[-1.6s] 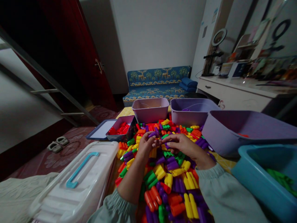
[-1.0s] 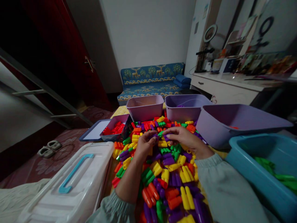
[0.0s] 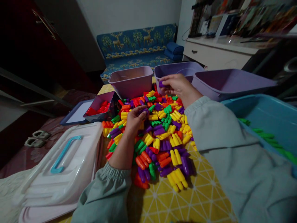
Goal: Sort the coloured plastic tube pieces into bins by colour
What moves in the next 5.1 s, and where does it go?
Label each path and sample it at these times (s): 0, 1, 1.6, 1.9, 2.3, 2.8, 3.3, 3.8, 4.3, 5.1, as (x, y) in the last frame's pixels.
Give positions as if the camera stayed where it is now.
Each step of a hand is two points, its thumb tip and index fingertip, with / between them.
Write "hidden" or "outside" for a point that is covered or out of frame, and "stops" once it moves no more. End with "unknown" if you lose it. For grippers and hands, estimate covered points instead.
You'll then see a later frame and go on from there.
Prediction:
green plastic tube piece: hidden hidden hidden hidden (154, 120) (154, 114) (153, 111) (148, 107) (152, 96) hidden
left hand: (148, 111)/(147, 107) (146, 116)/(147, 108) (148, 117)/(150, 113) (148, 117)/(150, 113) (147, 117)/(150, 113) (147, 116)/(150, 112) (150, 116)/(150, 109) (144, 108)/(143, 105) (146, 110)/(148, 109) (147, 113)/(151, 112)
right hand: (162, 81)/(160, 78) (159, 113)/(149, 104) (159, 113)/(151, 111) (160, 114)/(157, 114) (153, 126)/(151, 114) (154, 114)/(152, 111) (152, 110)/(151, 108) (147, 112)/(146, 109) (150, 99)/(151, 101) outside/(280, 28)

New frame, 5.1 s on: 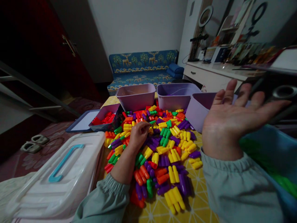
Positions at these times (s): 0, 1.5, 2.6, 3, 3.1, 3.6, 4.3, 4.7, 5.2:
orange plastic tube piece: hidden hidden (145, 123) (151, 122) (153, 122) (206, 97) hidden hidden hidden
left hand: (149, 127)/(152, 126) (148, 126)/(148, 121) (143, 124)/(143, 113) (149, 124)/(148, 117) (150, 124)/(148, 118) (148, 123)/(150, 121) (145, 129)/(142, 122) (146, 130)/(146, 127) (147, 125)/(144, 121)
right hand: (279, 101)/(251, 74) (156, 131)/(151, 127) (146, 121)/(146, 122) (148, 125)/(150, 124) (151, 124)/(153, 122) (204, 99)/(204, 96) (153, 128)/(149, 120) (155, 130)/(150, 124) (155, 141)/(151, 136)

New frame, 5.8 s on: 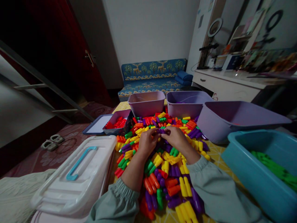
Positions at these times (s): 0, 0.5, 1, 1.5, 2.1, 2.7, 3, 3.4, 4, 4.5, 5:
left hand: (159, 135)/(160, 130) (155, 129)/(156, 126) (160, 131)/(159, 126) (159, 131)/(159, 126) (159, 131)/(159, 125) (156, 133)/(159, 127) (155, 133)/(160, 127) (155, 132)/(159, 127) (154, 132)/(156, 124) (156, 131)/(157, 129) (157, 132)/(158, 128)
right hand: (162, 135)/(163, 134) (161, 132)/(155, 127) (162, 131)/(158, 128) (161, 130)/(157, 128) (161, 130)/(158, 127) (160, 132)/(157, 128) (160, 133)/(157, 129) (159, 133)/(157, 129) (159, 131)/(159, 123) (162, 130)/(161, 125) (162, 129)/(162, 125)

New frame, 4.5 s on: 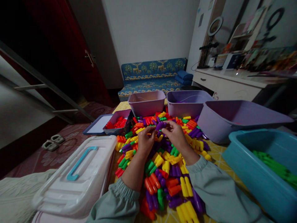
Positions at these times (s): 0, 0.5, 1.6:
right hand: (162, 129)/(161, 124) (163, 129)/(162, 125) (166, 124)/(163, 125)

